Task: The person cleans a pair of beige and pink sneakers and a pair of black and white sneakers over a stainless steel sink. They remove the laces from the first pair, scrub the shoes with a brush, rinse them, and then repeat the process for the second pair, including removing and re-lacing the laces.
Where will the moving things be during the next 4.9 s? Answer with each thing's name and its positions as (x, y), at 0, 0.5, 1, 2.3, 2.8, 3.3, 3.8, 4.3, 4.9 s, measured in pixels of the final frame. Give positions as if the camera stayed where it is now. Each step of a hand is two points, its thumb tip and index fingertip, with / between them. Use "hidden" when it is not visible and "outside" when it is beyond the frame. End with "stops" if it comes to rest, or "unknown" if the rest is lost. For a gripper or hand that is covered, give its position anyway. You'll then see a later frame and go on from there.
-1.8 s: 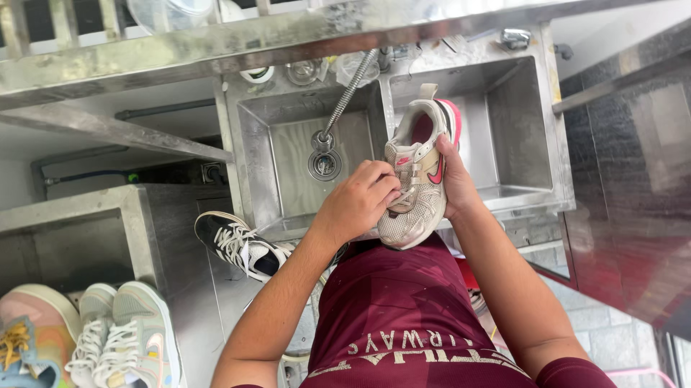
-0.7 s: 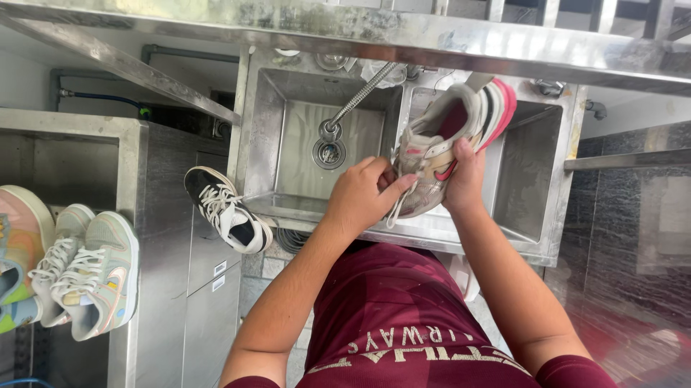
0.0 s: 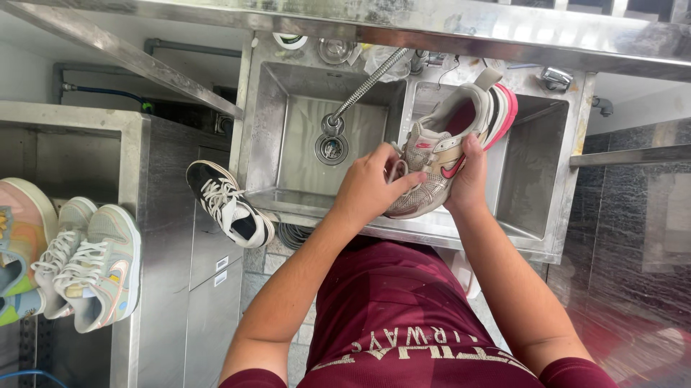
beige and pink sneaker: (451, 147) (454, 148) (445, 161) (449, 154) (440, 173) (449, 164) (458, 161) (449, 168) (447, 162)
white shoelace: (404, 170) (420, 183) (410, 191) (416, 175) (415, 199) (420, 187) (409, 188) (416, 191) (422, 180)
pink and gray insole: (461, 119) (476, 113) (455, 131) (454, 124) (455, 136) (459, 129) (467, 132) (459, 138) (462, 127)
left hand: (426, 178)/(395, 168) (415, 246)/(412, 239) (411, 179)/(391, 184) (409, 181)/(415, 171) (387, 191)/(384, 191) (415, 187)/(415, 175) (369, 164)/(374, 153) (404, 182)/(407, 180) (415, 181)/(412, 168)
right hand: (475, 136)/(449, 127) (489, 125)/(452, 120) (467, 151)/(446, 140) (458, 143)/(454, 126) (472, 155)/(436, 147) (465, 150)/(458, 133) (473, 156)/(467, 136) (463, 156)/(456, 142) (468, 148)/(450, 141)

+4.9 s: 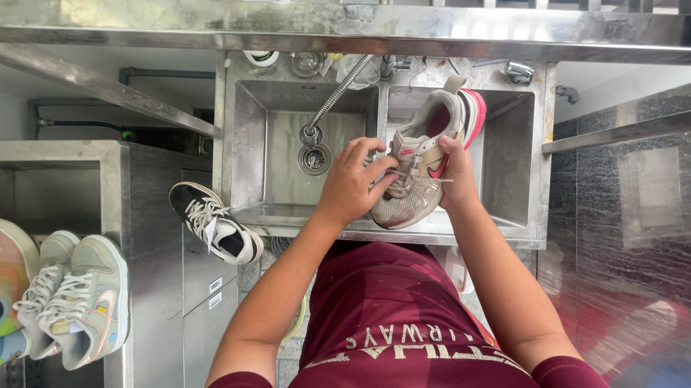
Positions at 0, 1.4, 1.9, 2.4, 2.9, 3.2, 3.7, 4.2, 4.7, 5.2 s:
beige and pink sneaker: (426, 157) (443, 155) (426, 171) (443, 169) (433, 164) (441, 145) (439, 142) (433, 150) (435, 149) (464, 140)
white shoelace: (402, 178) (398, 178) (400, 189) (394, 176) (405, 188) (400, 178) (394, 179) (389, 187) (389, 174) (406, 181)
pink and gray insole: (437, 122) (438, 142) (435, 136) (458, 130) (438, 133) (437, 133) (435, 133) (434, 133) (438, 129) (477, 119)
left hand: (395, 179)/(391, 167) (407, 190)/(402, 182) (404, 194)/(404, 185) (325, 146)/(329, 120) (390, 188)/(394, 182) (392, 192)/(390, 186) (390, 188)/(381, 189) (389, 184)/(383, 184) (397, 184)/(380, 183) (390, 206)/(387, 216)
right hand: (445, 141)/(427, 137) (437, 158)/(456, 134) (442, 149)/(428, 145) (467, 145)/(433, 145) (443, 150)/(444, 134) (428, 143)/(465, 116) (426, 149)/(458, 120) (431, 153)/(448, 128) (438, 152)/(446, 129) (473, 137)/(489, 119)

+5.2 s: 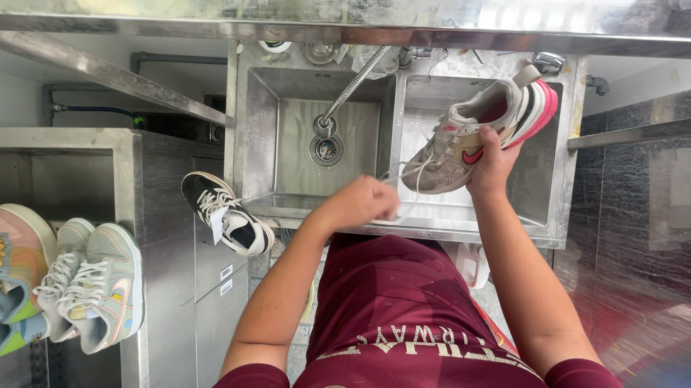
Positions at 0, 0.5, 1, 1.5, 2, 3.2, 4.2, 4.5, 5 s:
beige and pink sneaker: (477, 134) (472, 137) (452, 147) (452, 130) (445, 146) (449, 146) (448, 151) (450, 157) (457, 147)
white shoelace: (416, 176) (417, 163) (416, 172) (415, 164) (403, 160) (416, 179) (418, 179) (400, 174) (424, 176)
pink and gray insole: (491, 112) (481, 117) (457, 123) (455, 118) (454, 113) (454, 112) (451, 117) (471, 118) (466, 113)
left hand: (398, 201)/(395, 212) (412, 173)/(399, 176) (410, 167)/(404, 165) (422, 202)/(407, 207) (405, 174)/(408, 166) (413, 186)/(409, 177) (410, 186)/(418, 180) (355, 146)/(352, 149) (425, 182)/(425, 169)
right hand: (487, 131)/(504, 112) (475, 138)/(491, 116) (457, 142)/(471, 118) (438, 137)/(483, 112) (461, 137)/(460, 112) (461, 137)/(458, 110) (457, 137)/(452, 118) (482, 140)/(449, 122) (473, 138)/(467, 117)

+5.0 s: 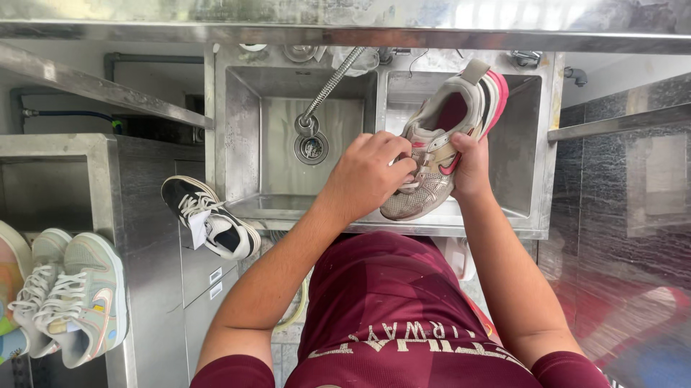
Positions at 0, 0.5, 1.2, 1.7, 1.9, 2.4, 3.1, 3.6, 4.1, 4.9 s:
beige and pink sneaker: (444, 144) (446, 150) (434, 143) (445, 146) (452, 139) (445, 140) (436, 145) (438, 135) (428, 154) (417, 172)
white shoelace: (410, 175) (385, 167) (393, 168) (383, 167) (400, 167) (382, 160) (390, 161) (387, 154) (398, 177) (383, 192)
pink and gray insole: (451, 111) (461, 113) (445, 111) (449, 115) (455, 113) (436, 127) (440, 117) (436, 115) (430, 116) (411, 133)
left hand: (412, 181)/(411, 168) (339, 132)/(343, 134) (391, 161)/(383, 156) (354, 141)/(345, 136) (413, 186)/(406, 162) (410, 186)/(397, 173) (391, 170)/(397, 159) (388, 165)/(399, 154) (399, 171)/(401, 166) (370, 162)/(378, 160)
right hand: (459, 135)/(453, 114) (468, 140)/(444, 115) (446, 135)/(448, 111) (453, 140)/(458, 114) (454, 136)/(466, 110) (432, 146)/(455, 115) (440, 137)/(448, 114) (435, 136)/(443, 108) (436, 135)/(434, 117) (422, 148)/(418, 144)

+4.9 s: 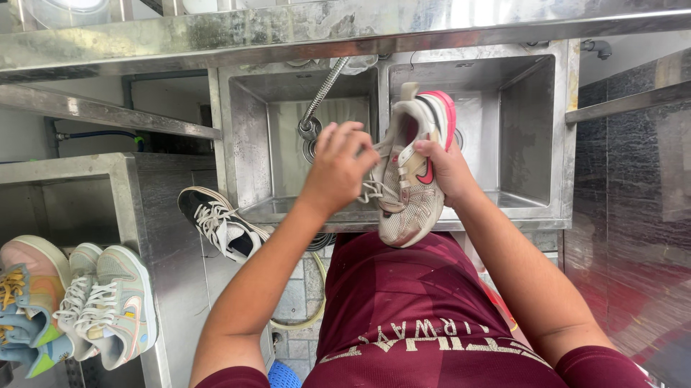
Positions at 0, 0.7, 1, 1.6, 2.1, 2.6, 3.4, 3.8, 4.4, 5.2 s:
beige and pink sneaker: (417, 168) (430, 151) (449, 136) (521, 126) (464, 146) (463, 138) (466, 133) (459, 150) (447, 153) (429, 158)
white shoelace: (380, 192) (391, 181) (380, 183) (305, 181) (397, 184) (386, 213) (398, 227) (314, 158) (295, 142) (295, 142)
pink and gray insole: (408, 128) (428, 113) (460, 99) (466, 107) (472, 115) (459, 119) (474, 104) (456, 141) (438, 152) (417, 167)
left hand: (365, 163)/(373, 159) (397, 193)/(392, 189) (358, 212)/(336, 219) (134, 189)/(148, 211) (410, 181)/(400, 169) (354, 193)/(350, 199) (409, 215)/(403, 224) (324, 163)/(309, 157) (397, 200)/(410, 182) (404, 175)/(407, 157)
right hand: (421, 143)/(417, 139) (435, 128)/(434, 113) (464, 116)/(460, 108) (539, 116)/(543, 98) (481, 142)/(470, 105) (470, 143)/(478, 103) (478, 129)/(478, 103) (501, 136)/(469, 120) (494, 128)/(456, 115) (466, 153)/(448, 130)

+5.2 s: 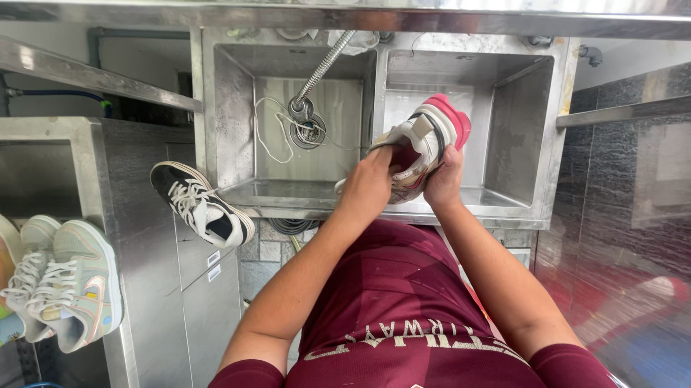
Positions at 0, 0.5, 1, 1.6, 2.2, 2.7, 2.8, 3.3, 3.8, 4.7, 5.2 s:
beige and pink sneaker: (416, 151) (414, 153) (407, 160) (404, 159) (401, 157) (407, 153) (409, 157) (395, 159) (389, 169) (377, 172) (366, 175)
pink and gray insole: (403, 160) (399, 164) (392, 170) (398, 167) (394, 166) (398, 180) (393, 167) (367, 171) (315, 138) (282, 147) (282, 147)
left hand: (390, 166)/(394, 148) (389, 165)/(387, 160) (382, 174)/(385, 163) (383, 177)/(380, 161) (384, 174)/(383, 163) (403, 196)/(396, 188) (403, 180)/(398, 178) (375, 164)/(371, 155) (304, 108)/(317, 110) (326, 184)/(338, 173) (346, 221)/(336, 200)
right hand: (452, 148)/(436, 123) (449, 155)/(427, 131) (436, 167)/(429, 139) (437, 160)/(414, 137) (437, 157)/(406, 137) (445, 148)/(419, 135) (449, 146)/(422, 133) (419, 139)/(397, 126) (404, 163)/(400, 141) (417, 168)/(401, 152) (390, 159)/(378, 145)

